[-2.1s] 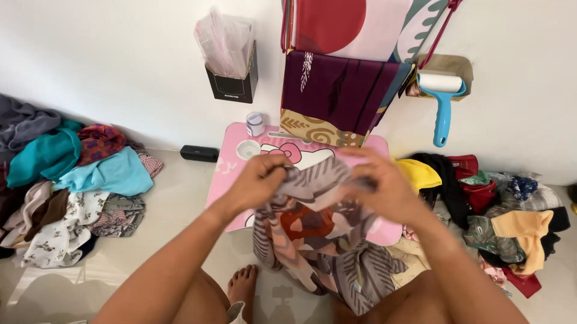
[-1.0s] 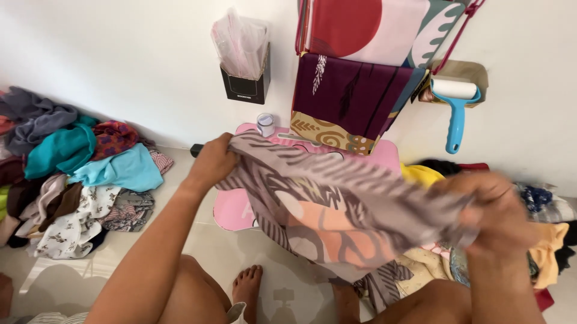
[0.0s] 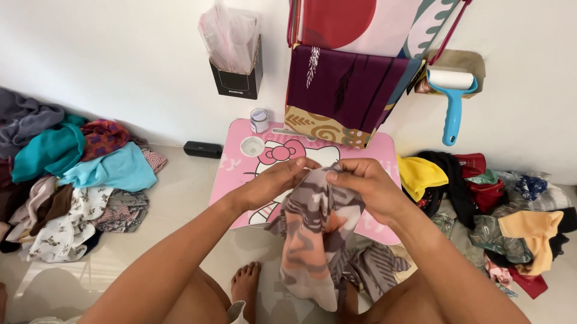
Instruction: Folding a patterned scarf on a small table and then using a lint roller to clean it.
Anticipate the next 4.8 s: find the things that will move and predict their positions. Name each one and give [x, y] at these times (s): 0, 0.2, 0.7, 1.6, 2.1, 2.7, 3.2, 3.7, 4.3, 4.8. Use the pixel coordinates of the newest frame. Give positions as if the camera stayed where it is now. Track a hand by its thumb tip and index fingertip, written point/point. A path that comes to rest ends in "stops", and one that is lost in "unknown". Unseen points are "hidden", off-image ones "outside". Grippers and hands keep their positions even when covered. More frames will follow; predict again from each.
grey and orange patterned scarf: [317, 229] [316, 227] [296, 227] [279, 228] [282, 226] [308, 232] [294, 221] [298, 222] [308, 230] [299, 227]
left hand: [301, 157]/[321, 169] [309, 184]/[319, 163] [251, 165]/[256, 157] [268, 159]/[279, 167] [268, 164]/[271, 169] [309, 202]/[319, 150] [282, 168]/[294, 160] [293, 172]/[290, 187] [318, 189]/[323, 184] [293, 152]/[299, 149]
right hand: [327, 175]/[330, 182] [323, 173]/[326, 186] [301, 248]/[300, 255] [328, 189]/[324, 177] [324, 194]/[320, 196] [324, 180]/[330, 197] [327, 201]/[333, 179] [336, 174]/[334, 171] [326, 185]/[321, 173] [331, 206]/[320, 185]

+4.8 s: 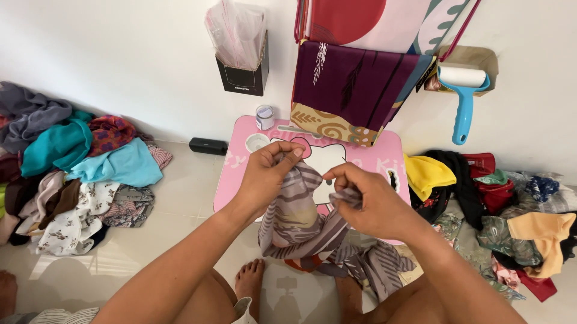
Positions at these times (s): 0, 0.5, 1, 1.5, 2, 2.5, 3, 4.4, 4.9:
grey and orange patterned scarf: [305, 227] [316, 234] [303, 226] [305, 230] [322, 210] [332, 198] [334, 193] [316, 237] [311, 237]
left hand: [300, 151]/[306, 148] [327, 198]/[323, 155] [297, 153]/[305, 155] [321, 167]/[328, 164] [283, 179]/[298, 160] [203, 166]/[217, 157] [202, 146]/[213, 141] [325, 177]/[327, 173] [321, 172]/[323, 168]
right hand: [338, 206]/[326, 185] [338, 177]/[332, 171] [336, 193]/[329, 185] [324, 177]/[326, 173] [385, 153]/[396, 147] [486, 136]/[500, 133] [482, 129]/[493, 127] [332, 179]/[335, 171] [316, 201]/[321, 194]

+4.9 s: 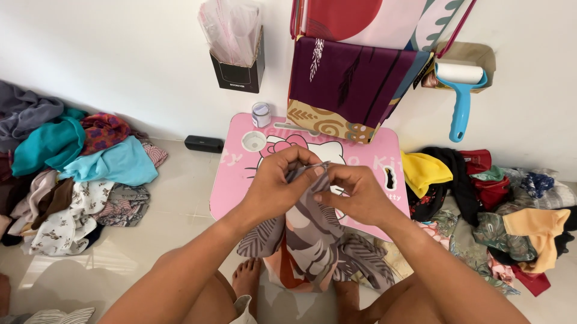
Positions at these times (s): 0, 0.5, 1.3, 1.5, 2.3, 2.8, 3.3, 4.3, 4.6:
grey and orange patterned scarf: [308, 236] [274, 220] [282, 195] [289, 199] [275, 199] [280, 188] [303, 201] [298, 215] [288, 204]
left hand: [319, 170]/[320, 165] [216, 120]/[215, 119] [154, 112]/[149, 112] [113, 143]/[106, 140] [120, 104]/[115, 114] [143, 105]/[135, 110] [256, 157]/[252, 140] [273, 157]/[285, 149] [234, 141]/[240, 134]
right hand: [314, 199]/[319, 192] [312, 231]/[318, 229] [346, 189]/[349, 189] [357, 182]/[366, 183] [356, 179]/[342, 175] [362, 165]/[358, 166] [345, 172]/[339, 174] [319, 210]/[323, 211] [331, 200]/[330, 195]

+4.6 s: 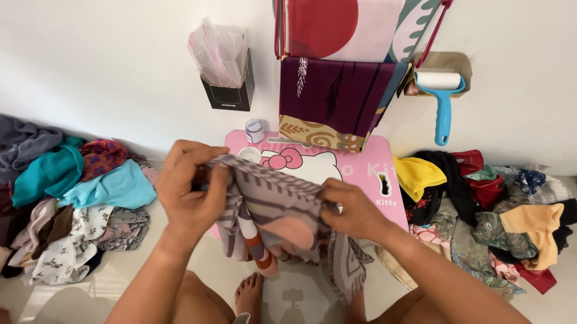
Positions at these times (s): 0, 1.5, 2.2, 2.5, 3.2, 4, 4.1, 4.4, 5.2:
grey and orange patterned scarf: [279, 216] [312, 230] [314, 241] [315, 245] [306, 237] [276, 213] [273, 213] [271, 209] [290, 213]
left hand: [222, 159]/[227, 152] [274, 217]/[277, 196] [317, 192]/[322, 189] [327, 209]/[327, 192] [301, 185]/[307, 179] [216, 160]/[225, 156] [198, 156]/[208, 152] [175, 150]/[184, 147] [199, 153]/[207, 152]
right hand: [323, 209]/[321, 205] [375, 179]/[376, 168] [337, 194]/[329, 190] [339, 196]/[333, 186] [333, 196]/[329, 186] [349, 194]/[347, 188] [355, 195]/[355, 188] [372, 191]/[370, 184] [420, 177]/[406, 176]

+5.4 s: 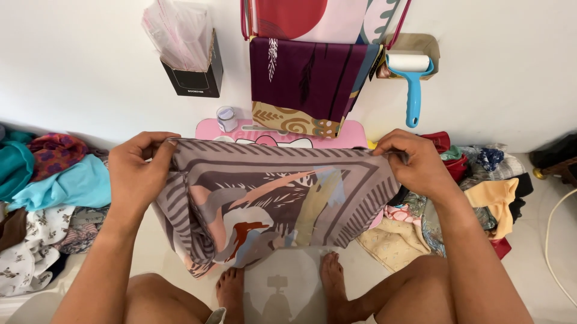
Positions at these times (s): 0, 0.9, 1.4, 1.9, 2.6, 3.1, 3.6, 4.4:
grey and orange patterned scarf: [266, 200] [308, 214] [309, 214] [300, 215] [293, 219] [296, 215] [292, 217] [291, 220]
left hand: [169, 142]/[179, 139] [265, 212]/[266, 207] [316, 186]/[316, 173] [294, 173]/[305, 168] [299, 180]/[299, 172] [293, 173]/[300, 171] [295, 178]/[295, 172] [301, 189]/[295, 186]
right hand: [396, 156]/[375, 157] [375, 140]/[366, 158] [331, 144]/[326, 164] [323, 151]/[320, 167] [321, 158]/[319, 169] [321, 166]/[318, 171] [319, 173]/[316, 174] [316, 175]/[316, 177]

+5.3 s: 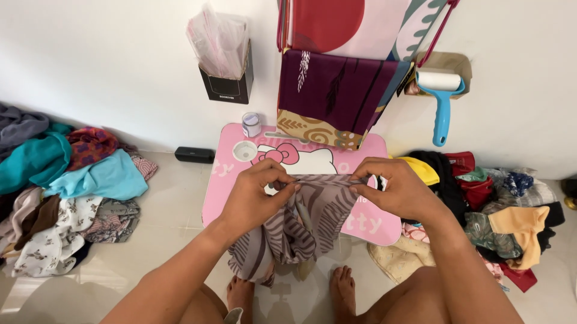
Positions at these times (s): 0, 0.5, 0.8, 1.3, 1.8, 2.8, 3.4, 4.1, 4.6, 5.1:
grey and orange patterned scarf: [296, 221] [298, 216] [298, 213] [299, 212] [294, 213] [298, 211] [285, 226] [293, 233] stops
left hand: [293, 186]/[295, 184] [289, 185]/[290, 184] [287, 178]/[289, 174] [291, 188]/[290, 178] [283, 176]/[287, 179] [288, 178]/[290, 161] [286, 170]/[296, 146] [300, 197]/[303, 192] [296, 183]/[291, 186] [302, 178]/[295, 182]
right hand: [356, 188]/[355, 187] [363, 175]/[362, 167] [363, 172]/[362, 164] [360, 178]/[360, 169] [360, 176]/[357, 183] [363, 170]/[369, 159] [302, 207]/[304, 187] [313, 196]/[314, 203] [328, 185]/[323, 178] [328, 189]/[318, 188]

